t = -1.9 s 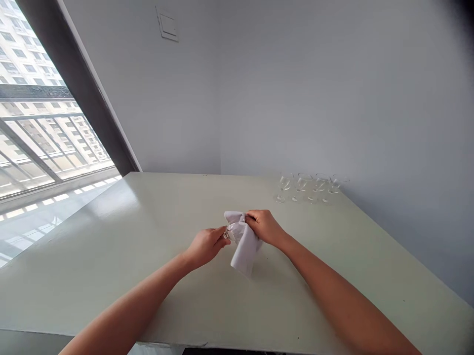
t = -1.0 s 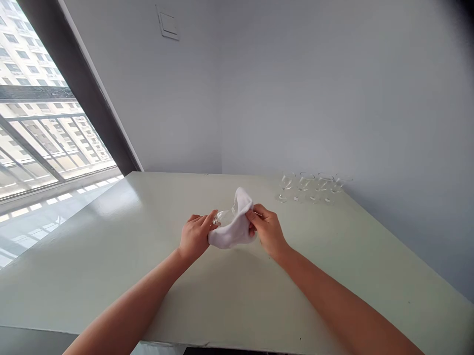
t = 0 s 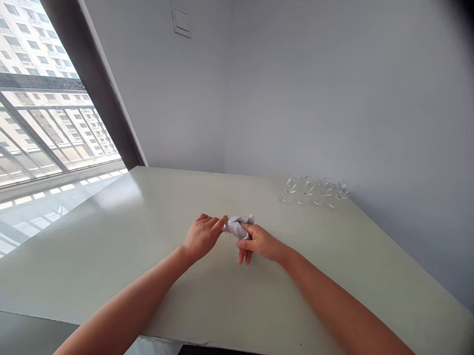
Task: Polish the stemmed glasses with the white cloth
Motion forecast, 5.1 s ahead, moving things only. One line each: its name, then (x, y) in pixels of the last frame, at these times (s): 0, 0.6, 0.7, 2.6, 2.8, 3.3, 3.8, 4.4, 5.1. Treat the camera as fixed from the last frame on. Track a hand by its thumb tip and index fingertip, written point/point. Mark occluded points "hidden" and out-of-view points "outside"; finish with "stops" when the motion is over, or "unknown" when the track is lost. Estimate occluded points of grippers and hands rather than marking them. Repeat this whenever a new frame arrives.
white cloth: (238, 227) (242, 235) (244, 228) hidden (278, 194) (239, 220) (243, 209) (242, 235) (233, 241)
clear stemmed glass: (228, 226) (228, 237) (232, 224) (231, 224) (229, 216) (231, 232) (234, 218) (234, 220) (219, 225)
left hand: (221, 226)/(228, 219) (231, 236)/(233, 239) (230, 232)/(232, 224) (227, 227)/(231, 239) (224, 222)/(228, 230) (229, 240)/(228, 249) (231, 228)/(228, 230) (230, 237)/(230, 238) (233, 230)/(228, 215)
right hand: (236, 241)/(229, 232) (245, 244)/(242, 243) (242, 233)/(241, 233) unknown

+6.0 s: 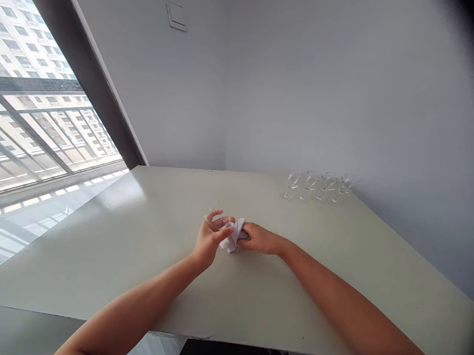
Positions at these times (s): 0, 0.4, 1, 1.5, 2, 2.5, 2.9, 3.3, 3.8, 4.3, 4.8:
white cloth: (233, 236) (243, 214) (223, 234) (230, 234) (225, 259) (225, 259) (225, 259) (225, 259) (225, 259) (224, 249) (284, 225)
clear stemmed glass: (218, 219) (209, 214) (209, 215) (209, 217) (200, 205) (220, 218) (265, 190) (274, 184) stops
left hand: (232, 226)/(223, 212) (218, 213)/(208, 205) unknown
right hand: (237, 244)/(234, 242) (244, 219)/(241, 217) (232, 241)/(226, 240) (235, 225)/(229, 226) (236, 232)/(231, 227) (232, 228)/(233, 227) (263, 202)/(263, 205) (271, 193)/(271, 196) (267, 204)/(263, 202) (242, 255)/(235, 256) (284, 219)/(278, 220)

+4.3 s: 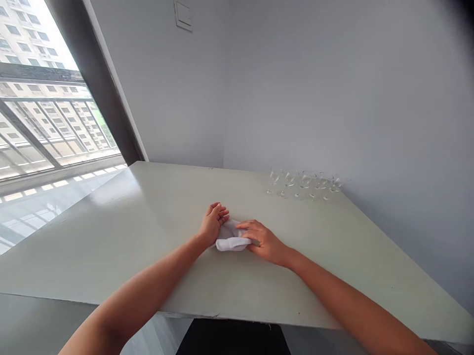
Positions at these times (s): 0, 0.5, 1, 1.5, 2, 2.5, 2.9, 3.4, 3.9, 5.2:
white cloth: (232, 237) (288, 212) (259, 242) (224, 189) (121, 192) (115, 229) (198, 231) (253, 226) (260, 232) (363, 249)
left hand: (220, 204)/(220, 205) (210, 199)/(210, 198) (266, 255)/(271, 237) (234, 200)/(233, 191) (139, 194)/(133, 189) (136, 233)/(132, 221) (209, 251)/(212, 228) (269, 245)/(264, 223) (243, 222)/(244, 211) (236, 216)/(234, 207)
right hand: (246, 244)/(240, 245) (285, 210)/(280, 211) (297, 229)/(288, 228) (306, 229)/(299, 228) (306, 229)/(301, 228) (309, 228)/(306, 229) (308, 230)/(306, 230) (306, 230)/(300, 231) (261, 231)/(260, 215) (342, 253)/(345, 242)

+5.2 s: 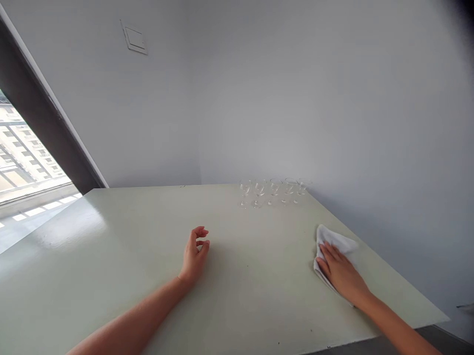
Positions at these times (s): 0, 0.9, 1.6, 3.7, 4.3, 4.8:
white cloth: (333, 252) (236, 300) (232, 294) (234, 301) (231, 296) (231, 296)
clear stemmed glass: (244, 192) (245, 193) (131, 201) (125, 201) stops
clear stemmed glass: (258, 192) (258, 192) (258, 192) (113, 216) stops
clear stemmed glass: (273, 191) (273, 191) (273, 191) (273, 191) (246, 199) (222, 205)
left hand: (206, 241)/(204, 230) (248, 200)/(243, 192) (142, 205)/(142, 205) (129, 220)/(126, 221) (153, 241)/(147, 235) (214, 227)/(214, 220)
right hand: (317, 259)/(319, 246) (215, 283)/(223, 293) (214, 282)/(223, 292) (215, 277)/(223, 290) unknown

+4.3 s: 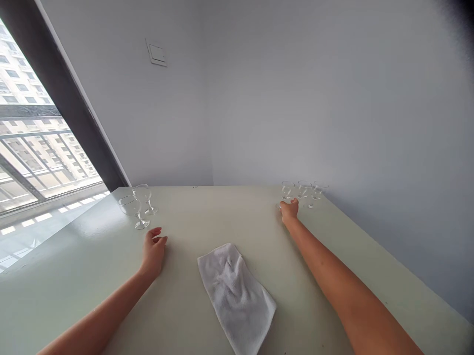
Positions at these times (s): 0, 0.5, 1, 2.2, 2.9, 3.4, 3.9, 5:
clear stemmed glass: (255, 201) (232, 206) (147, 226) (112, 230) stops
clear stemmed glass: (301, 193) (301, 193) (301, 193) (266, 203) (116, 255) hidden hidden (83, 259)
clear stemmed glass: (315, 194) (315, 194) (315, 194) (315, 194) (315, 194) (315, 194) (315, 196) (133, 272)
left hand: (166, 237)/(162, 230) (222, 226)/(222, 220) (159, 226)/(159, 227) (134, 240)/(128, 234) (145, 256)/(145, 253) unknown

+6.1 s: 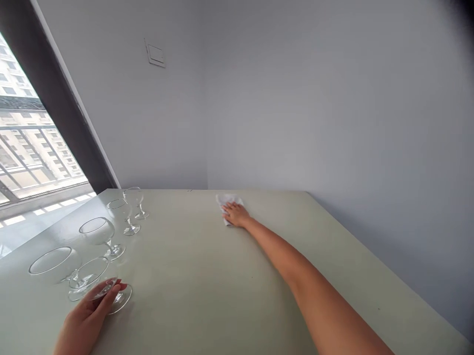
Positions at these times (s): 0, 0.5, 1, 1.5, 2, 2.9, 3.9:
white cloth: (230, 207) (330, 219) (281, 236) (236, 243) (246, 238) (227, 258) (226, 285)
clear stemmed glass: (100, 282) (131, 265) (161, 250) (188, 235) (208, 236) (209, 243) (212, 246)
right hand: (224, 216)/(223, 207) (320, 220)/(322, 217) (282, 247)/(280, 242) (238, 232)/(238, 237) (252, 230)/(247, 224) (232, 249)/(226, 243) (224, 258)/(220, 257)

